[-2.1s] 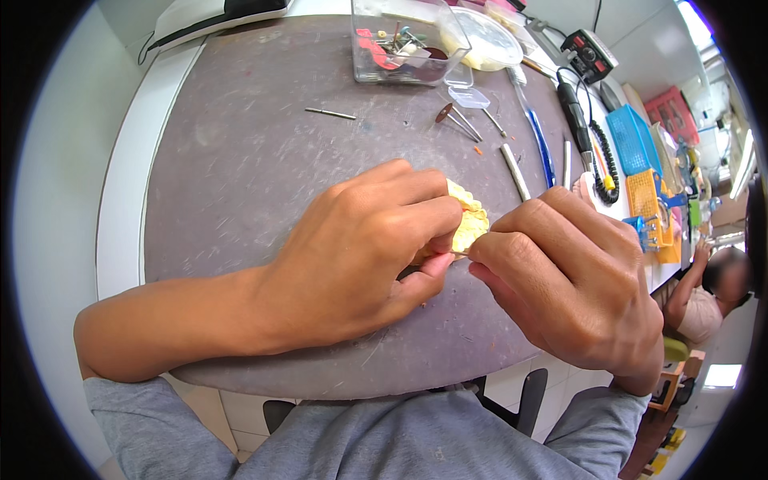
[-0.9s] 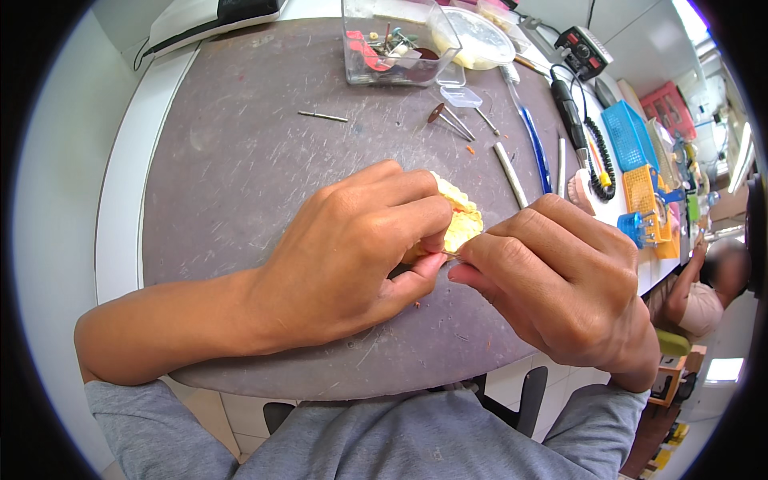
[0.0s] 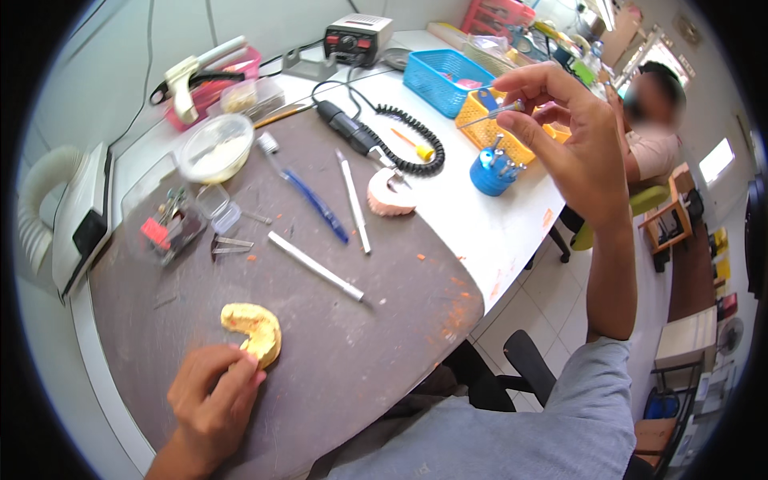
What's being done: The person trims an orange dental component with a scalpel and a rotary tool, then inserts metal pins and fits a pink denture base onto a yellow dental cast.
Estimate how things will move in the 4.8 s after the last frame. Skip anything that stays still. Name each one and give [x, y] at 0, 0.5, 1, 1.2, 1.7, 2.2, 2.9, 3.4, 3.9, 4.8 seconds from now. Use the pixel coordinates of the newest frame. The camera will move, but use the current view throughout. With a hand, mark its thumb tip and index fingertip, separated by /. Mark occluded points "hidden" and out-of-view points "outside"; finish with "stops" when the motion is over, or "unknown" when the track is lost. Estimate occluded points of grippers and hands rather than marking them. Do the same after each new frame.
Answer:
yellow dental cast with one implant hole: [257, 329] [241, 350] [233, 356] [228, 356] [224, 351] [230, 354] [254, 261] [273, 264] [275, 268] [278, 268]
small pink horseshoe dental cast: [386, 194] [386, 194] [386, 194] [386, 194] [386, 194] [386, 194] [384, 197] [292, 245] [298, 256] [299, 245]
thin metal implant driver: [492, 114] [515, 132] [516, 135] [534, 151] [527, 156] [512, 168] hidden hidden hidden hidden
left hand: [256, 375]/[245, 364] [241, 390]/[235, 377] [234, 393]/[228, 378] [228, 393]/[221, 377] [228, 389]/[213, 367] [236, 392]/[208, 368] [238, 280]/[229, 224] [245, 246]/[265, 215] [247, 248]/[269, 216] [311, 305]/[252, 226]
right hand: [501, 115]/[497, 95] [520, 138]/[522, 123] [523, 145]/[528, 130] [538, 161]/[546, 147] [529, 165]/[534, 151] [526, 170]/[522, 154] [395, 210]/[378, 174] [331, 274]/[285, 214] [338, 287]/[296, 239] [332, 300]/[297, 230]

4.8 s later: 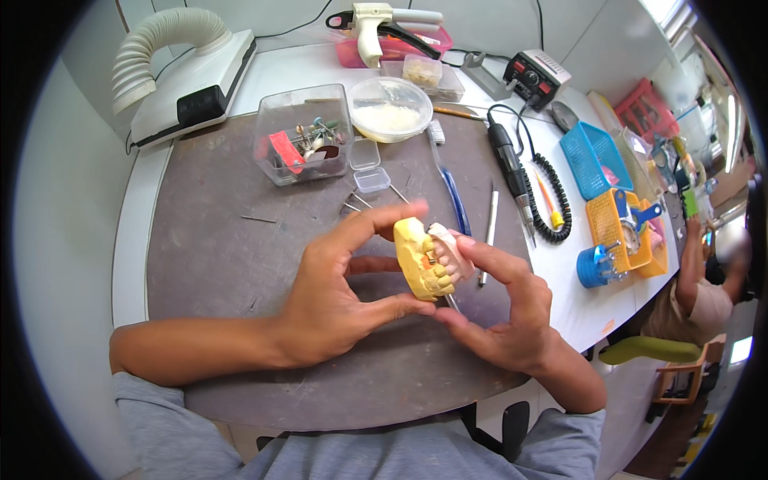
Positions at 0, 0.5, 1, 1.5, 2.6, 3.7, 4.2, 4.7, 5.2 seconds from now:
yellow dental cast with one implant hole: [420, 260] [404, 295] [670, 200] [667, 238] [623, 235] [649, 227] hidden hidden hidden
small pink horseshoe dental cast: [450, 252] [420, 268] [686, 188] [678, 229] hidden hidden hidden hidden hidden
yellow basket with blue-handled impression trays: [617, 228] [617, 228] [617, 228] [617, 228] [617, 228] [668, 237] [708, 219] [680, 219] [690, 230]
left hand: [429, 307]/[417, 210] [431, 323]/[396, 259] [373, 319]/[361, 240] [343, 300]/[351, 251] [338, 287]/[346, 251] [369, 290]/[380, 271] [368, 293]/[378, 274] [374, 295]/[384, 278] [372, 295]/[384, 278]
right hand: [439, 308]/[462, 242] [429, 303]/[435, 250] [652, 221]/[695, 181] [664, 252]/[686, 229] [622, 257]/[633, 239] [623, 279]/[645, 265] [683, 238]/[698, 233] [656, 241]/[667, 235] [662, 247]/[663, 245]

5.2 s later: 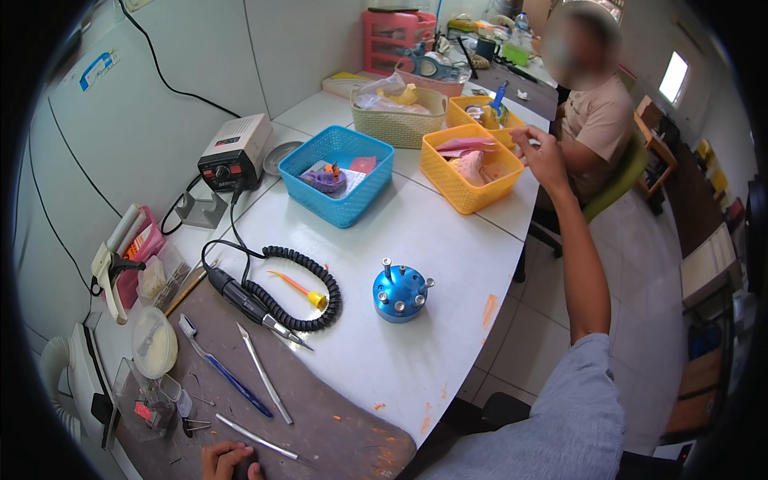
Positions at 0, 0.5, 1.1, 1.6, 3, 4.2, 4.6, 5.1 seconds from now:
yellow basket with pink paper: [470, 168] [465, 199] [453, 207] stops
yellow dental cast with orange gum strip: hidden hidden hidden hidden [439, 171] [235, 398] [234, 390] [214, 398]
pink dental cast with handwriting: [470, 167] [441, 192] [435, 199] [431, 200] [453, 194] [266, 386] [250, 372] [218, 381]
left hand: [252, 465]/[247, 452] [251, 464]/[248, 451] [254, 465]/[250, 453] [256, 466]/[252, 454] [260, 468]/[254, 458] [304, 455]/[214, 367] [268, 422]/[207, 380] [211, 406]/[193, 366]
right hand: [506, 139]/[509, 133] [507, 196]/[511, 186] [447, 209]/[432, 179] [430, 206]/[425, 178] [456, 205]/[440, 147] [262, 418]/[264, 368] [231, 380]/[242, 359] [210, 396]/[209, 343]

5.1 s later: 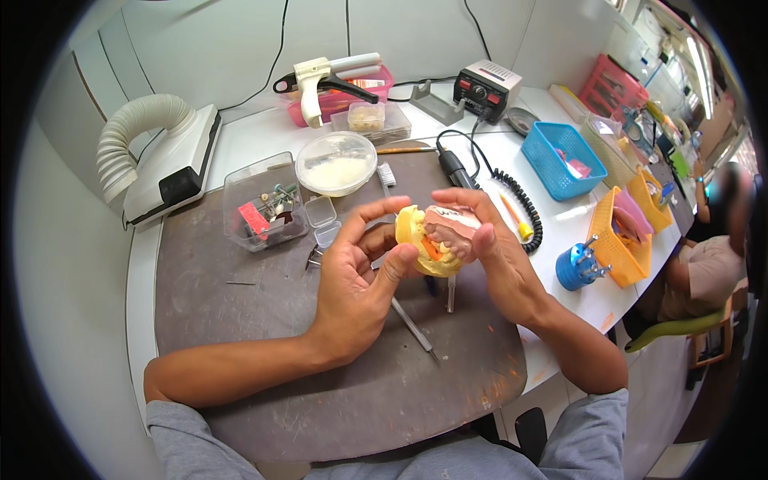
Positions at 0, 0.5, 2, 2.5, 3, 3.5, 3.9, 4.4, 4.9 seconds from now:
yellow dental cast with orange gum strip: [422, 242] [424, 244] [418, 239] [407, 261] [412, 267] [412, 277] [412, 275] [414, 235] [425, 234]
pink dental cast with handwriting: [451, 229] [456, 232] [497, 213] [514, 220] [480, 258] [444, 273] [444, 271] [450, 229] [463, 231]
left hand: [420, 247]/[407, 204] [445, 279]/[408, 204] [412, 245]/[398, 197] [375, 230]/[410, 222] [380, 230]/[419, 228] [390, 237]/[426, 232] [392, 238]/[425, 230] [418, 265]/[398, 201] [434, 280]/[404, 195]
right hand: [488, 229]/[441, 197] [472, 252]/[444, 215] [522, 210]/[499, 169] [505, 258]/[504, 177] [470, 298]/[484, 206] [450, 308]/[458, 234] [450, 306]/[457, 234] [458, 281]/[461, 207] [462, 273]/[473, 204]

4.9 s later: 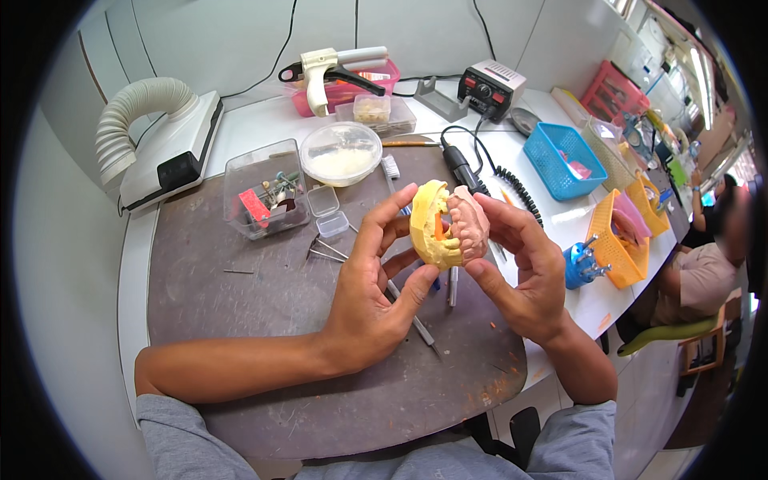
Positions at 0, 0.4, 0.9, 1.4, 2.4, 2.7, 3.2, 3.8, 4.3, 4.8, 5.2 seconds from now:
yellow dental cast with orange gum strip: [431, 226] [431, 225] [432, 224] [432, 250] [415, 302] [409, 295] [405, 294] [400, 294] [414, 300] [402, 309] [407, 293]
pink dental cast with handwriting: [468, 224] [467, 229] [467, 220] [458, 227] [420, 271] [413, 261] [408, 258] [401, 260] [421, 268] [420, 284] [484, 251]
left hand: [438, 272]/[410, 186] [437, 273]/[412, 188] [436, 267]/[405, 182] [443, 284]/[402, 211] [411, 215]/[444, 276] [403, 217]/[440, 271] [395, 209]/[440, 258] [389, 212]/[433, 257] [408, 231]/[444, 268] [392, 224]/[443, 262] [394, 234]/[427, 257]
right hand: [466, 266]/[479, 197] [463, 271]/[473, 200] [467, 262]/[477, 197] [450, 280]/[471, 198] [446, 294]/[441, 242] [466, 294]/[467, 244] [475, 449]/[491, 438] [505, 436]/[527, 415] [470, 296]/[477, 264] [437, 302]/[437, 265] [491, 283]/[518, 238]

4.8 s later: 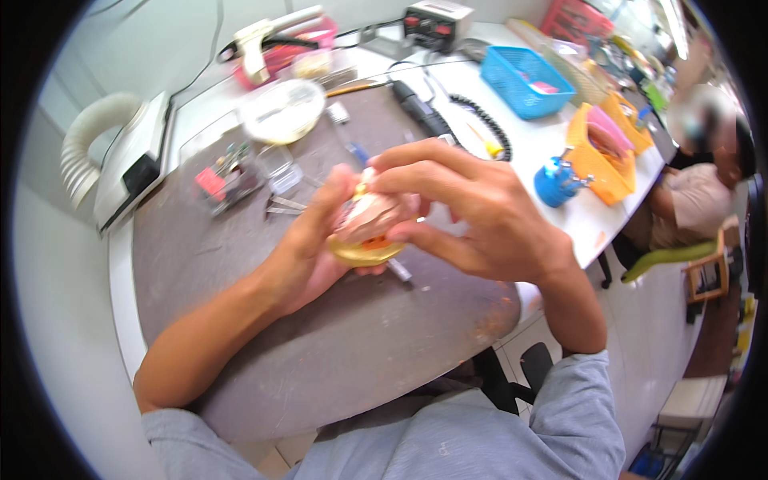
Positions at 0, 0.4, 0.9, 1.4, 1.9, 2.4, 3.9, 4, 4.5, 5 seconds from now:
yellow dental cast with orange gum strip: [365, 246] [371, 231] [379, 224] [387, 214] [399, 210] [397, 210] [396, 219] [391, 233] [303, 265] [307, 264]
pink dental cast with handwriting: [374, 214] [429, 159] [623, 130] hidden hidden hidden hidden hidden hidden hidden
purple and orange dental impression tray: hidden hidden hidden hidden hidden hidden [626, 128] [630, 127] [645, 108] [620, 120]
left hand: [331, 156]/[404, 191] [340, 168]/[390, 192] [385, 209]/[383, 171] [379, 216]/[387, 163] [391, 218]/[394, 164] [387, 211]/[395, 171] [407, 271]/[389, 166] [400, 285]/[388, 174] [310, 297]/[283, 205] [310, 299]/[280, 207]
right hand: [399, 232]/[387, 189] [447, 194]/[468, 140] [631, 126]/[629, 129] [600, 144]/[599, 149] [614, 156]/[608, 146] [617, 165]/[610, 149] [629, 154]/[630, 134] [632, 150]/[634, 131] [640, 138]/[652, 116] [609, 165]/[636, 133]

